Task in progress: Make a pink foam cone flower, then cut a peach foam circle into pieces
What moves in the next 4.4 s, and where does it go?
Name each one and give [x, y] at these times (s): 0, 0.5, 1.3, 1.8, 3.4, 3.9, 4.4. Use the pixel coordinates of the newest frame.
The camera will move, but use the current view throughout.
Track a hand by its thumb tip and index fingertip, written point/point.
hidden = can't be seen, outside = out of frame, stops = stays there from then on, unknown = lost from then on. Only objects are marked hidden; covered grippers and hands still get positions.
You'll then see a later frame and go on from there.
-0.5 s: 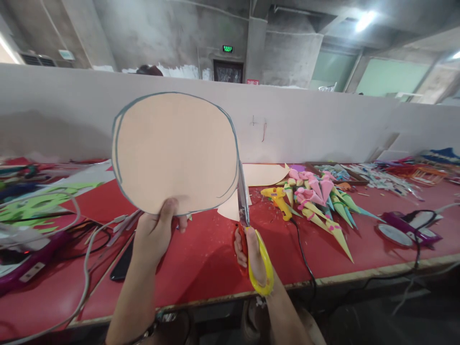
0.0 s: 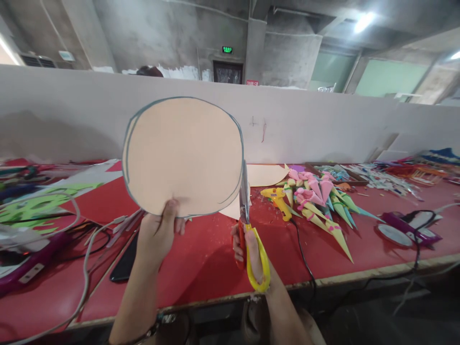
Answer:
peach foam circle with blue outline: [183, 157] [191, 163] [192, 164] [196, 169] [205, 185] [186, 177] [153, 169]
left hand: [176, 203]/[177, 224] [180, 203]/[178, 227] [178, 204]/[175, 230] [180, 207]/[176, 234] [190, 221]/[178, 246] [178, 212]/[172, 238] [167, 205]/[166, 226]

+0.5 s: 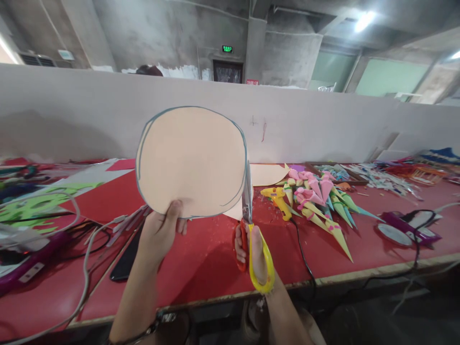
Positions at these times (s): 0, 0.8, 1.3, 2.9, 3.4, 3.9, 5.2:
peach foam circle with blue outline: [191, 162] [192, 164] [196, 168] [205, 184] [186, 176] [153, 169] [151, 166]
scissors with yellow and red handles: [250, 226] [253, 225] [255, 224] hidden hidden [248, 230] [238, 241]
left hand: [180, 203]/[178, 227] [178, 203]/[175, 230] [179, 206]/[176, 233] [190, 220]/[178, 245] [178, 212]/[172, 237] [167, 204]/[166, 225] [154, 202]/[155, 220]

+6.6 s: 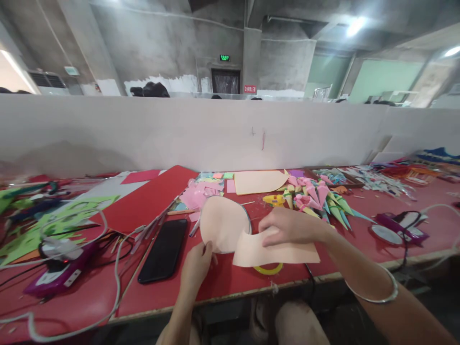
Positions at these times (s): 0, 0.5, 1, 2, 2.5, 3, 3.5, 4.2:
peach foam offcut: [273, 250] [291, 284] [217, 329] [233, 260] [216, 262] [208, 263] [223, 278] [222, 271]
left hand: [214, 241]/[215, 262] [260, 287]/[258, 282] [223, 279]/[215, 310] [230, 255]/[231, 268] [207, 245]/[209, 261] [209, 253]/[188, 228] [228, 273]/[244, 251] [211, 264]/[226, 243]
right hand: [264, 241]/[258, 241] [257, 283]/[266, 284] outside [246, 241]/[248, 235] [240, 271]/[251, 287] [234, 272]/[244, 289] [235, 278]/[240, 288] [243, 274]/[245, 287]

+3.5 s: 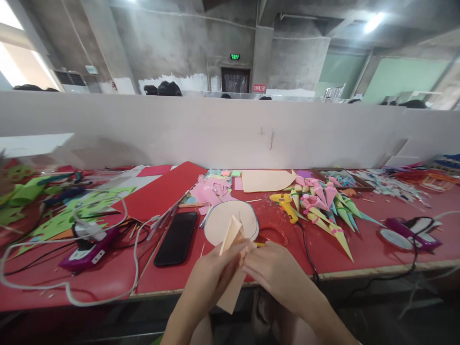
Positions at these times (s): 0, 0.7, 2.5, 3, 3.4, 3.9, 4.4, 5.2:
peach foam circle with blue outline: [231, 223] [231, 223] [231, 223] [231, 223] [231, 223] [231, 223] [231, 223] [225, 251]
scissors with yellow and red handles: [262, 242] [262, 242] [262, 242] [262, 242] [262, 242] [262, 242] [262, 242] [293, 223]
peach foam offcut: [232, 264] [231, 257] [228, 261] [233, 226] [212, 185] [211, 180] stops
left hand: [236, 260]/[251, 242] [220, 252]/[233, 235] [232, 265]/[227, 224] [220, 242]/[235, 228] [208, 189]/[206, 201] [202, 177]/[196, 175] [229, 249]/[242, 226] [209, 272]/[230, 258]
right hand: [242, 265]/[246, 275] [250, 262]/[251, 274] [235, 238]/[236, 233] [244, 218]/[246, 215] [248, 220]/[250, 212] [252, 235]/[249, 226] [257, 256]/[257, 231] [294, 233]/[292, 225]

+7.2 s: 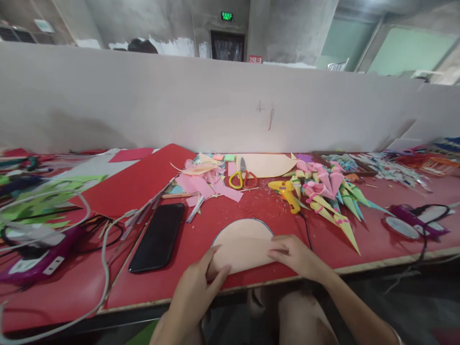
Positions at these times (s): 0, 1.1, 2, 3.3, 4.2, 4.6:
peach foam circle with blue outline: [243, 246] [242, 241] [240, 242] [243, 242] [246, 239] [246, 236]
left hand: [223, 264]/[223, 250] [213, 251]/[220, 238] [263, 291]/[265, 251] [177, 301]/[209, 273] [234, 271]/[239, 243] [235, 248]/[235, 248]
right hand: [267, 251]/[273, 264] [267, 227]/[269, 229] [268, 227]/[267, 228] [258, 280]/[251, 259] [259, 261]/[251, 242] [258, 237]/[256, 241]

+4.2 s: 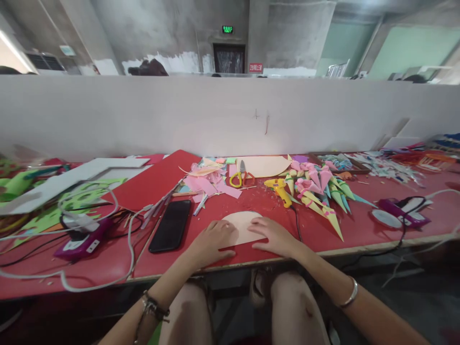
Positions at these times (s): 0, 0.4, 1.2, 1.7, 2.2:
peach foam circle with blue outline: [242, 228] [242, 225] [239, 240] [234, 243] [251, 231]
left hand: [232, 253]/[236, 231] [232, 234]/[233, 235] [230, 225]/[223, 232] [245, 220]/[239, 226] [202, 211]/[200, 218]
right hand: [253, 246]/[246, 231] [251, 225]/[251, 229] [260, 217]/[258, 215] [247, 223]/[256, 234] [272, 215]/[286, 223]

